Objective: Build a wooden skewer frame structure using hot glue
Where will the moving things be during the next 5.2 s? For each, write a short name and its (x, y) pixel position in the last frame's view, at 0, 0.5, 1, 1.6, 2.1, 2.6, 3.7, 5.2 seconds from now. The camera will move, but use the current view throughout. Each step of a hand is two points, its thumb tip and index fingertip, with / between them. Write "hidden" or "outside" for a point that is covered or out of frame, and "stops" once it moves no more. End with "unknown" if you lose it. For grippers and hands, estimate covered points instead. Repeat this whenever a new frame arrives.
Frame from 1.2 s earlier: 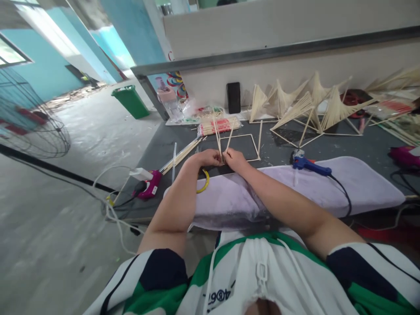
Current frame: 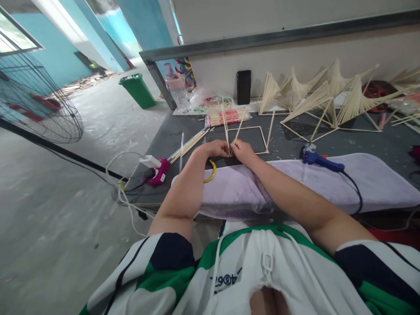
left hand: (229, 157)/(229, 155) (229, 158)/(228, 155) (229, 157)/(229, 155) (228, 157)/(232, 155) (227, 157)/(227, 154) (221, 142)/(220, 145) (232, 150)/(228, 145) (229, 141)/(229, 143)
right hand: (231, 145)/(230, 148) (232, 146)/(232, 151) (231, 146)/(230, 149) (231, 146)/(230, 150) (231, 146)/(231, 149) (243, 141)/(240, 136) (275, 128)/(271, 121) (273, 139)/(271, 137)

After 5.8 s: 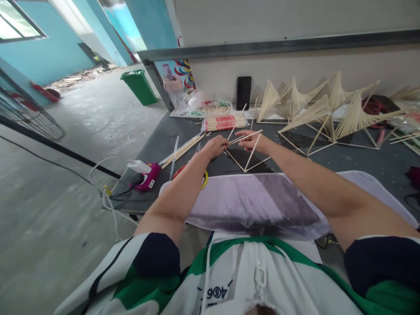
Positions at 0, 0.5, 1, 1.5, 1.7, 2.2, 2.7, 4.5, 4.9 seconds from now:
left hand: (227, 146)/(228, 147) (226, 151)/(220, 156) (228, 145)/(230, 144) (227, 145)/(229, 146) (227, 145)/(228, 146) (226, 144)/(228, 146) (227, 145)/(229, 147) (221, 145)/(222, 149) (237, 132)/(239, 132)
right hand: (238, 145)/(235, 136) (233, 139)/(233, 139) (230, 141)/(231, 141) (256, 142)/(253, 137) (266, 149)/(264, 145) (254, 132)/(252, 127) (244, 128)/(244, 123) (247, 123)/(251, 126) (249, 122)/(251, 126)

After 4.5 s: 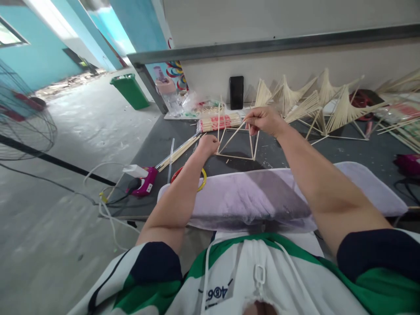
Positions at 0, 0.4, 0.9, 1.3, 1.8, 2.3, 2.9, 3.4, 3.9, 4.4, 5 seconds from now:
blue hot glue gun: (314, 170) (314, 170) (314, 170) (314, 170) (314, 170) (314, 170) (314, 170) (314, 170) (314, 170) (314, 170) (305, 164)
left hand: (218, 146)/(219, 149) (233, 132)/(235, 131) (241, 129)/(244, 126) (240, 130)/(247, 124) (238, 121)/(242, 119) (242, 129)/(244, 124) (248, 131)/(246, 135) (250, 134)/(245, 136) (253, 132)/(246, 137) (254, 130)/(246, 139) (252, 130)/(251, 133)
right hand: (242, 122)/(246, 124) (244, 121)/(246, 125) (246, 122)/(243, 121) (248, 123)/(244, 122) (247, 123)/(244, 124) (247, 124)/(244, 127) (247, 124)/(244, 127) (247, 125)/(243, 125) (247, 125)/(243, 126) (248, 125)/(244, 126) (303, 162)/(295, 151)

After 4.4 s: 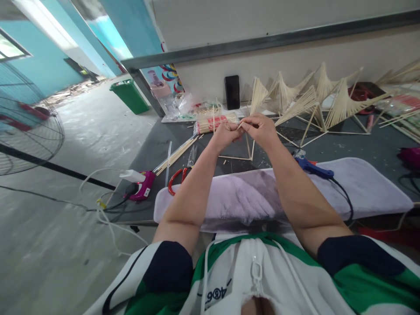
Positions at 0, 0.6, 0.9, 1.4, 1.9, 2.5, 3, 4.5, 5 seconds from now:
blue hot glue gun: (311, 167) (303, 161) (304, 163) (319, 163) (308, 130) (288, 128) (281, 129) (291, 123) (266, 129)
left hand: (249, 129)/(241, 138) (247, 129)/(247, 132) stops
right hand: (242, 124)/(239, 125) (301, 160)/(293, 149) (311, 173)/(305, 159) (324, 171)/(320, 155) (300, 144)/(283, 139) (268, 136)/(270, 141) (266, 139)/(268, 142) (269, 129)/(269, 132) (245, 135)/(247, 136)

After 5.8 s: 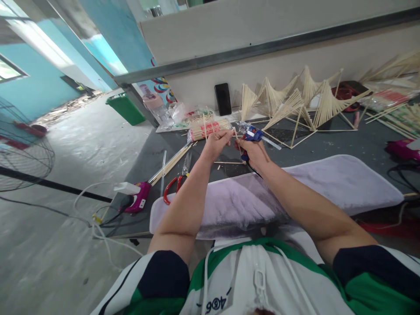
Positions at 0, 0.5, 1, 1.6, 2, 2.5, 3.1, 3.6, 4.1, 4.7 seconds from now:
left hand: (234, 131)/(236, 138) (235, 131)/(236, 135) (234, 131)/(235, 136) (235, 131)/(235, 137) (235, 131)/(235, 137) (234, 139)/(229, 136) (230, 139)/(223, 133) (229, 139)/(227, 139) stops

